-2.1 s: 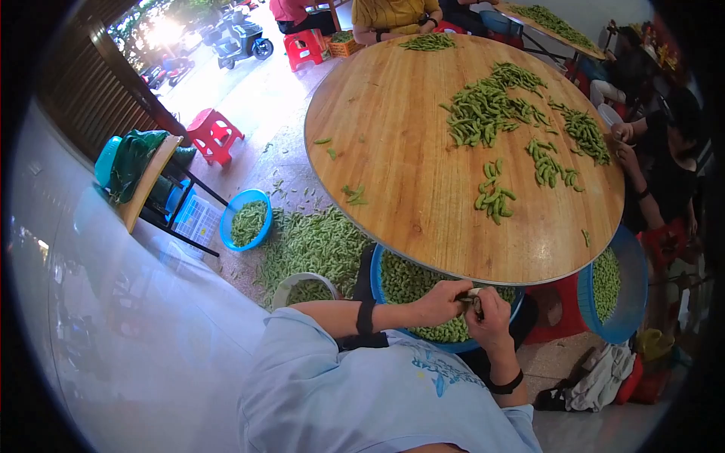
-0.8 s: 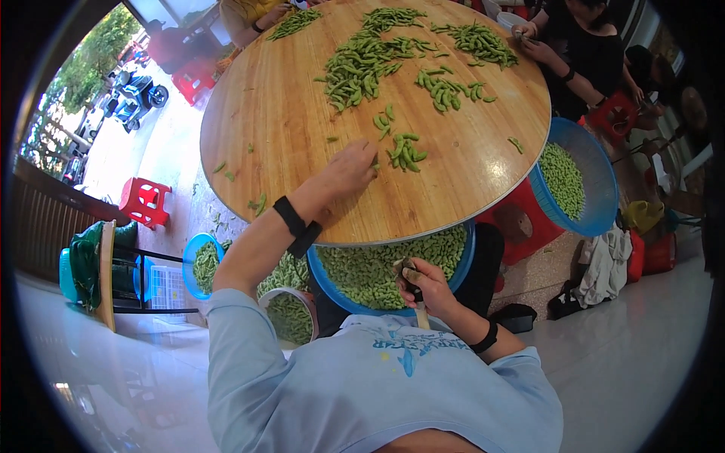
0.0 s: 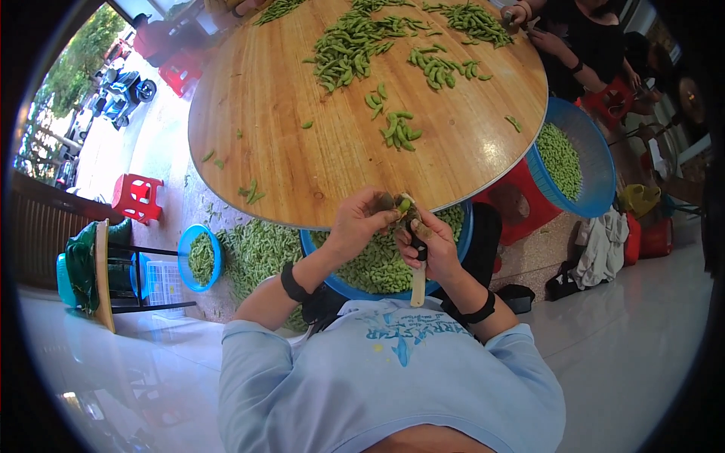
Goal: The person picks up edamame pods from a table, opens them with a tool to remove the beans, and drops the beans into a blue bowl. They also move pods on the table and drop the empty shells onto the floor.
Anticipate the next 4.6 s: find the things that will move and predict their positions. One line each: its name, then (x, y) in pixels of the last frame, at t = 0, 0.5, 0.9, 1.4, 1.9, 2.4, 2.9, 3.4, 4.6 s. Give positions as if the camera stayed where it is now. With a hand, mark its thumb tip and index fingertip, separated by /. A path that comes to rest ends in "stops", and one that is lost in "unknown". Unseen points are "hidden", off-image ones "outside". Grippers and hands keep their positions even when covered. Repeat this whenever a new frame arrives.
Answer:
small knife with black grip and cream handle: (419, 256) (420, 256) (426, 266) (420, 265) (421, 222) (411, 244) (414, 238) (415, 246) (415, 234)
short green edamame pod: (307, 125) (307, 125) (307, 125) (307, 125) (307, 125) (307, 125) (304, 124) (398, 203) (390, 226)
left hand: (393, 213)/(392, 205) (393, 216)/(391, 206) (391, 218)/(391, 212) (389, 219)/(386, 206) (394, 224)/(395, 216) (317, 262)/(316, 255) (307, 125)/(305, 119) (391, 206)/(395, 202) (390, 214)/(396, 214)
right hand: (417, 222)/(400, 201) (414, 227)/(400, 200) (418, 229)/(398, 216) (416, 218)/(397, 204) (408, 220)/(411, 195) (403, 249)/(400, 235) (402, 242)/(397, 224) (407, 219)/(396, 193) (406, 233)/(397, 209)

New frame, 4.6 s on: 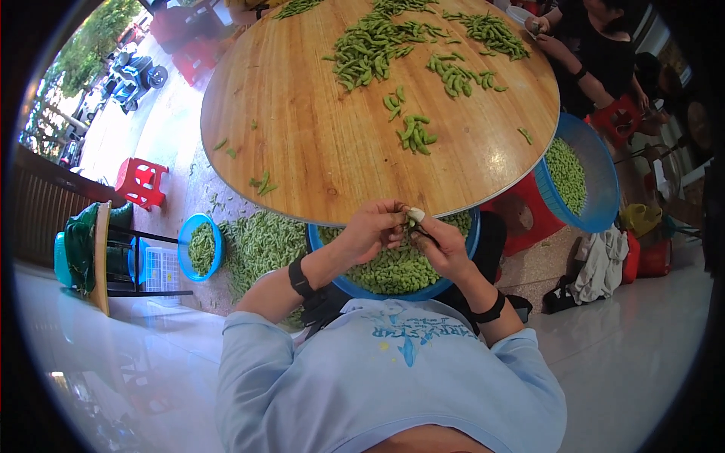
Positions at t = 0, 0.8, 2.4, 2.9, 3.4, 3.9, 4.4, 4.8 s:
small knife with black grip and cream handle: (426, 236) (421, 250) (434, 233) (433, 244) (428, 249) (433, 256) (426, 252) (424, 231)
green edamame pod: hidden hidden (419, 176) (416, 192) (412, 201) (418, 200) (413, 205) (405, 230)
left hand: (403, 214)/(408, 214) (317, 266)/(313, 258) (413, 164)/(412, 162) (405, 202)/(408, 201) (398, 211)/(403, 210) (405, 211)/(411, 211) (399, 217)/(403, 212) (394, 246)/(396, 236)
right hand: (417, 234)/(410, 210) (414, 250)/(412, 235) (433, 209)/(424, 182) (432, 207)/(413, 189) (426, 216)/(407, 198) (430, 218)/(414, 212) (420, 218)/(410, 207) (416, 230)/(415, 211)

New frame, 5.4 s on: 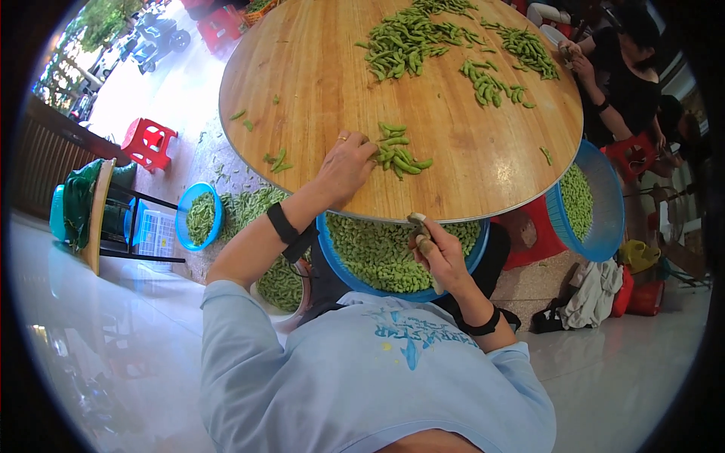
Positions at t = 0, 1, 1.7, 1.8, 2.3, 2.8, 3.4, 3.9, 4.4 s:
small knife with black grip and cream handle: (428, 253) (433, 257) (439, 259) (438, 256) (445, 233) (438, 234) (436, 234) (432, 239) (426, 244)
green edamame pod: (377, 153) (424, 207) (431, 206) (430, 204) (428, 217) (420, 227) (413, 227) (414, 233) (399, 232)
left hand: (368, 158)/(372, 148) (408, 210)/(411, 207) (409, 221)/(418, 206) (412, 217)/(419, 203) (415, 228)/(416, 216) (409, 241)/(406, 231) (407, 244)/(406, 237) (408, 248)/(407, 243) (395, 239)/(394, 228)
right hand: (419, 239)/(411, 218) (434, 222)/(421, 202) (439, 221)/(424, 206) (440, 218)/(426, 203) (430, 226)/(435, 208) (419, 235)/(429, 208) (419, 236)/(421, 219) (418, 240)/(421, 222) (413, 249)/(413, 236)

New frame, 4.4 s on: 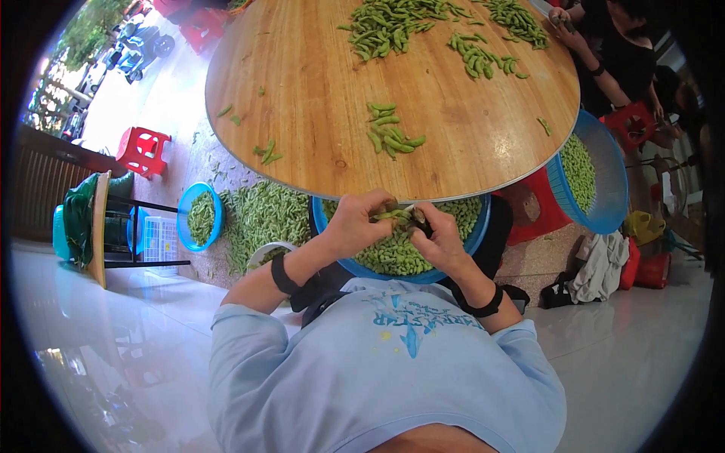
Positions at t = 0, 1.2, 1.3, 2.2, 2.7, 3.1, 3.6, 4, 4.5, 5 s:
small knife with black grip and cream handle: (424, 225) (426, 251) (426, 251) (427, 231) (431, 234) (427, 229) (425, 235) (423, 236) (430, 240) (432, 244)
green edamame pod: (395, 215) (406, 208) (407, 207) (410, 216) hidden hidden hidden hidden hidden hidden
green edamame pod: hidden hidden hidden hidden hidden hidden (413, 172) (412, 183) (417, 190) (423, 190)
left hand: (391, 223)/(389, 211) (399, 214)/(401, 212) (399, 215)/(400, 211) (403, 215)/(407, 214) (326, 222)/(321, 220) (390, 151)/(397, 144) (397, 174)/(401, 168) (402, 191)/(403, 185) (403, 193)/(407, 188) (404, 203)/(411, 190)
right hand: (411, 231)/(410, 218) (416, 223)/(401, 201) (416, 224)/(401, 202) (415, 234)/(409, 207) (415, 239)/(414, 221) (421, 233)/(413, 215) (424, 197)/(409, 181) (420, 203)/(406, 181) (426, 202)/(410, 187) (432, 199)/(419, 200)

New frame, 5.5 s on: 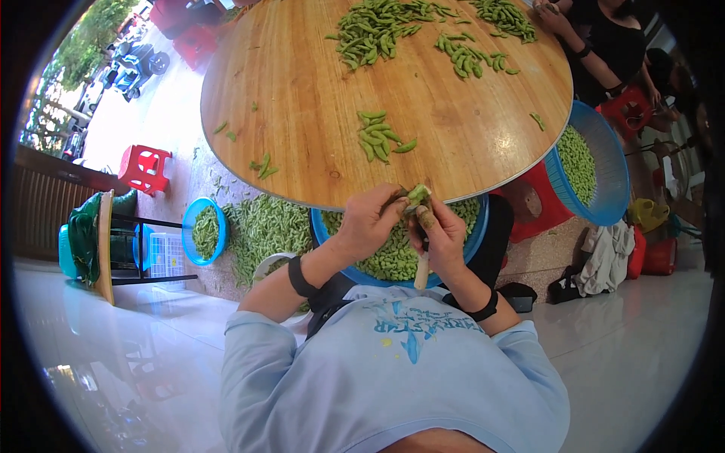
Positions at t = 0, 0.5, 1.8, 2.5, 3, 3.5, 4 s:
small knife with black grip and cream handle: (424, 243) (431, 217) (433, 218) (440, 236) (439, 247) (432, 251) (439, 225)
green edamame pod: hidden hidden (413, 139) (427, 181) (421, 193) (418, 191) (417, 197)
left hand: (403, 203)/(402, 197) (401, 222)/(402, 213) (401, 145)/(401, 137) (414, 187)/(421, 185) (406, 192)/(416, 188) (406, 204)/(408, 193) (403, 206)/(404, 204)
right hand: (423, 209)/(413, 199) (418, 215)/(418, 199) (435, 180)/(425, 165) (437, 200)/(422, 176) (435, 207)/(419, 190) (431, 203)/(420, 203) (423, 213)/(424, 193)

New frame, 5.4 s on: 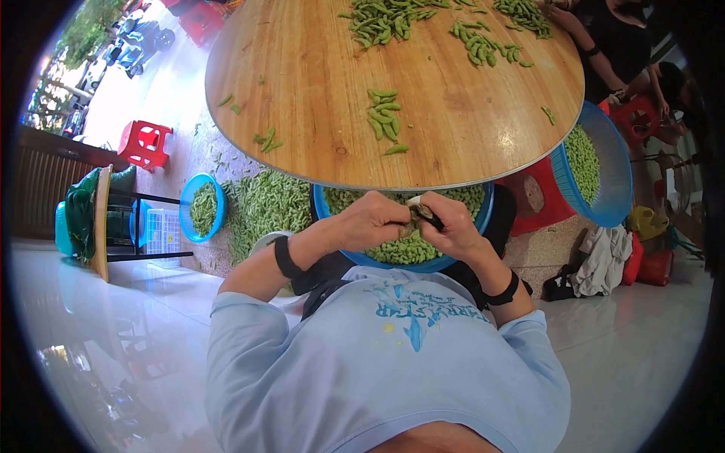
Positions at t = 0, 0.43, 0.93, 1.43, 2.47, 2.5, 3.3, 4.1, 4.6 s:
small knife with black grip and cream handle: (433, 220) (432, 222) (439, 222) (438, 227) (437, 234) (436, 232) (424, 199) (415, 211) (420, 235)
green edamame pod: (395, 149) (395, 149) (408, 148) (424, 178) (415, 194) (410, 198) (394, 201) (386, 213) hidden
left hand: (404, 233)/(397, 228) (331, 213)/(332, 207) (402, 157)/(400, 148) (413, 184)/(407, 179) (404, 194)/(408, 198) (402, 194)/(406, 198) (385, 207)/(385, 210) (375, 223)/(376, 220) (364, 136)/(371, 127)
right hand: (421, 223)/(415, 208) (422, 226)/(415, 209) (435, 195)/(425, 172) (435, 197)/(421, 171) (429, 214)/(408, 197) (427, 214)/(406, 197) (402, 206)/(402, 190) (409, 214)/(407, 200) (409, 205)/(396, 201)

